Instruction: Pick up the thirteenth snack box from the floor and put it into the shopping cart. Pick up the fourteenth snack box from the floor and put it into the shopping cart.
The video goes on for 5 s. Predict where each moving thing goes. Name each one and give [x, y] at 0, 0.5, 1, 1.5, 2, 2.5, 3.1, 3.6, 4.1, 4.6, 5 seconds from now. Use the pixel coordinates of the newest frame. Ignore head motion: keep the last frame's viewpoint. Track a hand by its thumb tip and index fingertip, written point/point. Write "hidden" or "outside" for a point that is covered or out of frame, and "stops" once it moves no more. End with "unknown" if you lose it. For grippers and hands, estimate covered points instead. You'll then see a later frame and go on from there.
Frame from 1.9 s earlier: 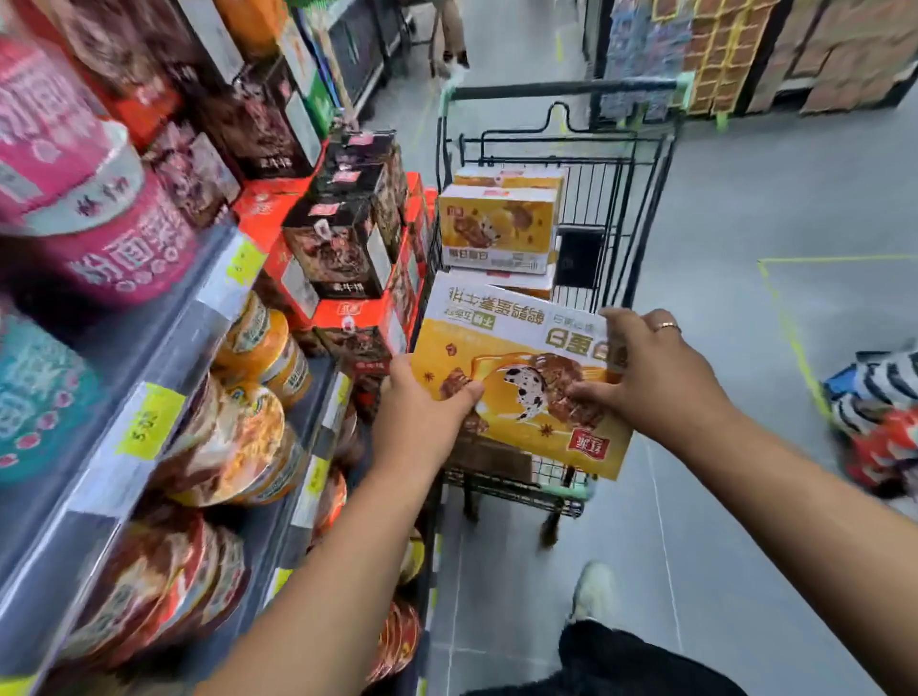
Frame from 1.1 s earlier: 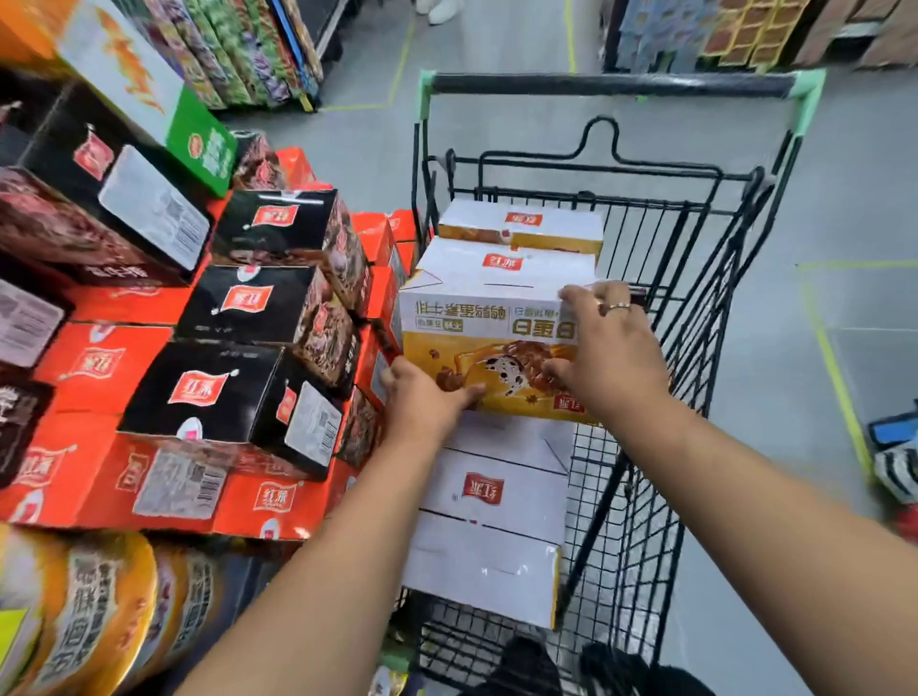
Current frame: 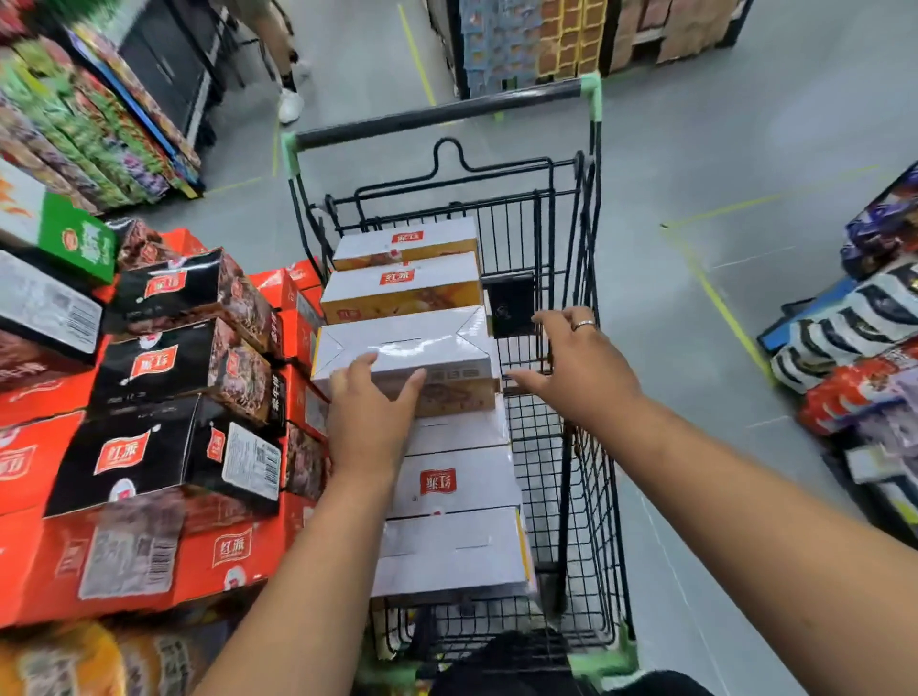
yellow and white snack box: [409, 362] [515, 499] hidden hidden hidden hidden hidden hidden hidden hidden hidden
left hand: [421, 369]/[369, 350] [877, 520]/[838, 431] unknown
right hand: [510, 371]/[536, 315] outside unknown

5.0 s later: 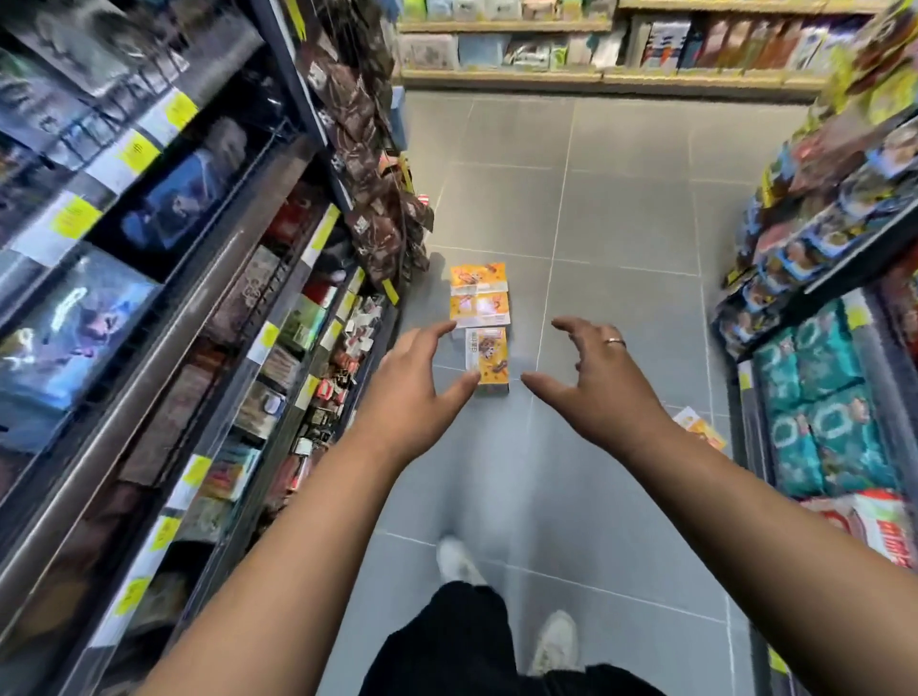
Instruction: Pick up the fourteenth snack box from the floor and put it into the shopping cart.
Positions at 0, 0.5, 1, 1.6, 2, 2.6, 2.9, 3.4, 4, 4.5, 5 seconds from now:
yellow and white snack box: [488, 357] [488, 357] [488, 357] [486, 357] [485, 362] [460, 311] [439, 255] [386, 200] [251, 402] outside hidden
left hand: [473, 369]/[452, 315] [459, 263]/[439, 235] [477, 306]/[456, 290] [488, 369]/[458, 360] [485, 375]/[467, 376] [455, 330]/[428, 325] [431, 282]/[390, 275] [387, 242]/[323, 239] [310, 468]/[184, 539] outside unknown
right hand: [526, 374]/[554, 317] [486, 267]/[505, 236] [491, 310]/[499, 284] [495, 356]/[493, 330] [491, 356]/[494, 330] [472, 306]/[482, 275] [455, 247]/[464, 205] [412, 190]/[403, 123] [289, 373]/[201, 280] outside unknown

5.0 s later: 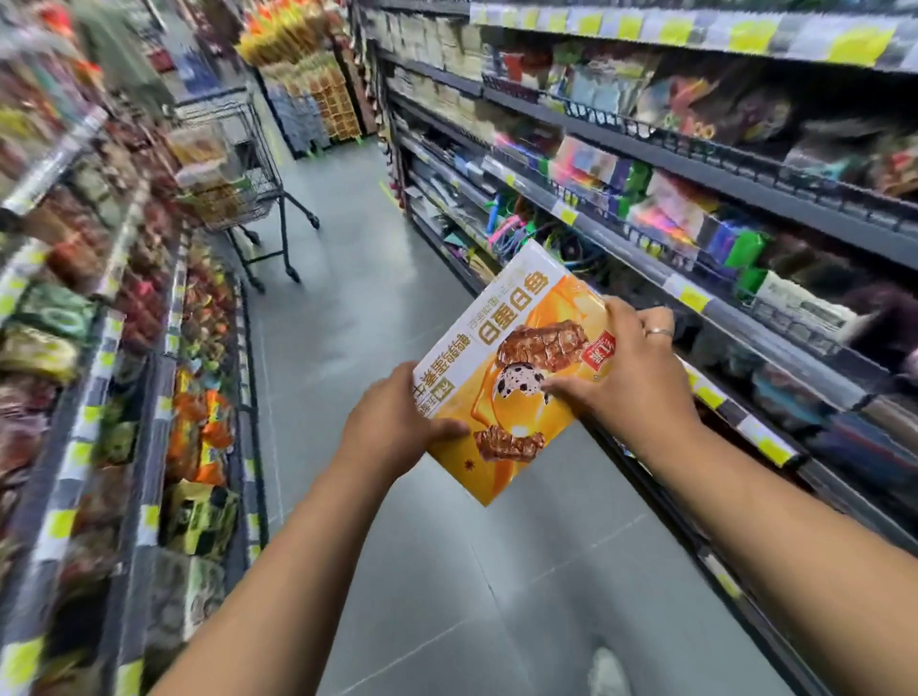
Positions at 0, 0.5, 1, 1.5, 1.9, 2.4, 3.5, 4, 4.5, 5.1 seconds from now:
yellow and white snack box: [514, 373] [355, 273] [245, 203] [218, 161] [192, 146] [160, 121] [170, 110] [180, 121] [177, 123] [176, 116]
left hand: [472, 423]/[433, 368] [337, 320]/[301, 301] [233, 237]/[213, 230] [204, 179]/[182, 173] [179, 162]/[160, 157] [155, 132]/[143, 132] [168, 125]/[159, 118] [176, 145]/[170, 137] [190, 144]/[176, 136] [221, 107]/[226, 111]
right hand: [539, 383]/[603, 297] [375, 274]/[395, 216] [273, 210]/[288, 174] [239, 164]/[251, 140] [211, 148]/[220, 131] [184, 132]/[196, 120] [191, 127]/[202, 120] [201, 141]/[209, 138] [202, 147]/[210, 144] [227, 117]/[243, 110]

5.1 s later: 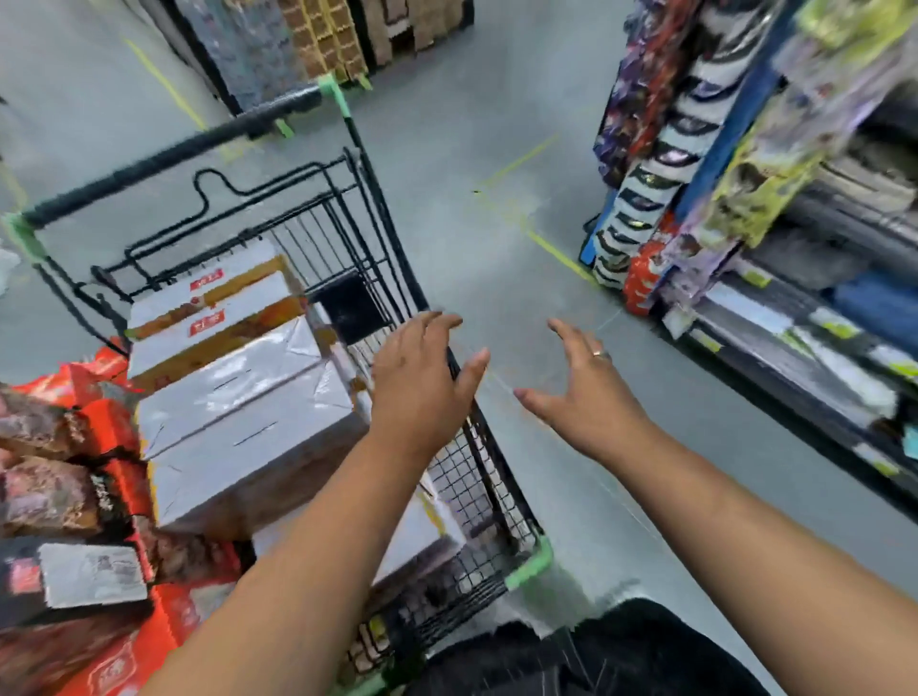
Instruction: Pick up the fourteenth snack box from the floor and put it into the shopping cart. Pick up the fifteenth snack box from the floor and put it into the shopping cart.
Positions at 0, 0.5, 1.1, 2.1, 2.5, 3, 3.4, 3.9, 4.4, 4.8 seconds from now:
left hand: [493, 350]/[466, 325] outside outside unknown
right hand: [523, 389]/[561, 318] outside outside unknown

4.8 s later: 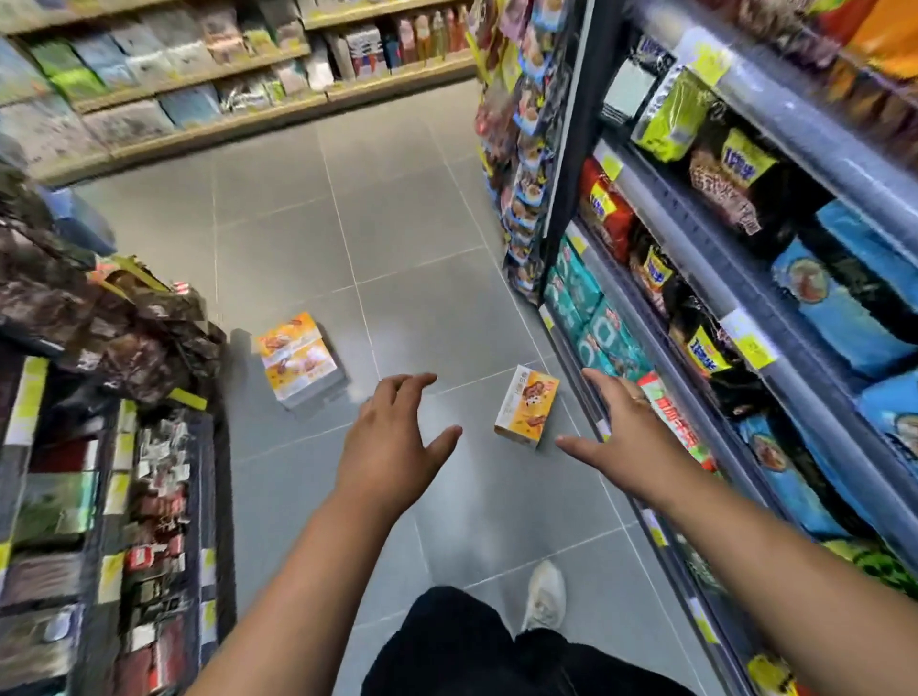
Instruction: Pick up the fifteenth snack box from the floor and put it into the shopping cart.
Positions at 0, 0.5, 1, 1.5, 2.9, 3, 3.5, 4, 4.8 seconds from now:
yellow and white snack box: [526, 405] [526, 405] [526, 405] [527, 403] [520, 229] [535, 213] [763, 157] outside hidden
left hand: [456, 414]/[434, 363] [481, 332]/[469, 303] [515, 371]/[497, 353] [522, 416]/[496, 409] [489, 255]/[459, 226] [499, 242]/[470, 207] [686, 192]/[634, 110] [905, 279]/[893, 171] unknown
right hand: [556, 428]/[582, 360] [527, 341]/[552, 313] [527, 388]/[539, 359] [536, 404]/[541, 373] [536, 242]/[596, 176] [552, 229]/[621, 157] [807, 188]/outside outside unknown

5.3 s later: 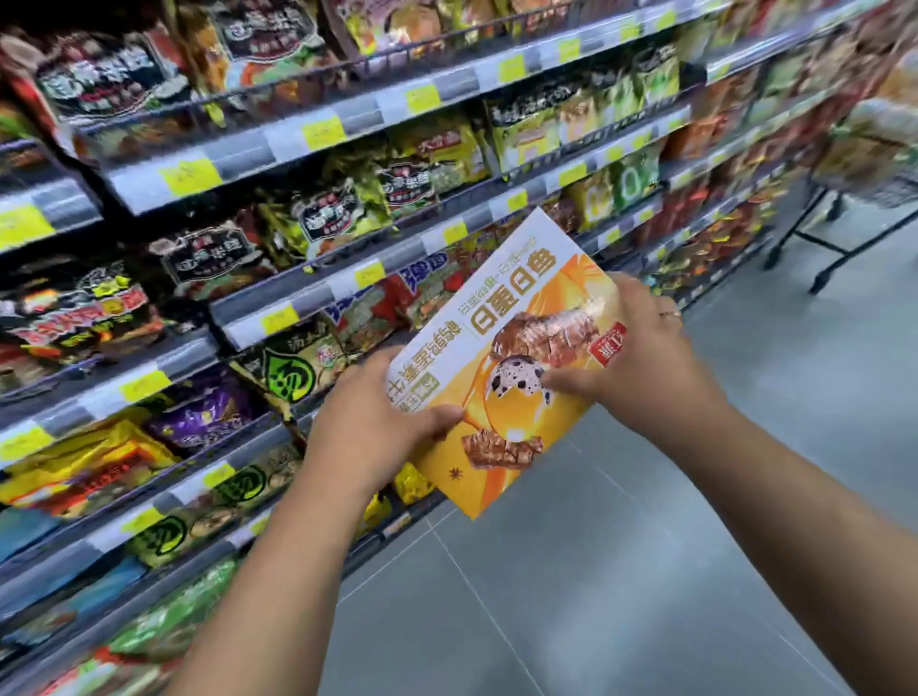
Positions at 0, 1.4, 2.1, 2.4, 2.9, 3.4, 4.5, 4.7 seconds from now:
yellow and white snack box: [505, 362] outside outside outside outside outside outside outside
left hand: [465, 407]/[419, 351] [877, 118]/[849, 109] outside/[917, 53] outside outside outside outside outside
right hand: [539, 377]/[602, 270] outside outside outside outside outside outside outside

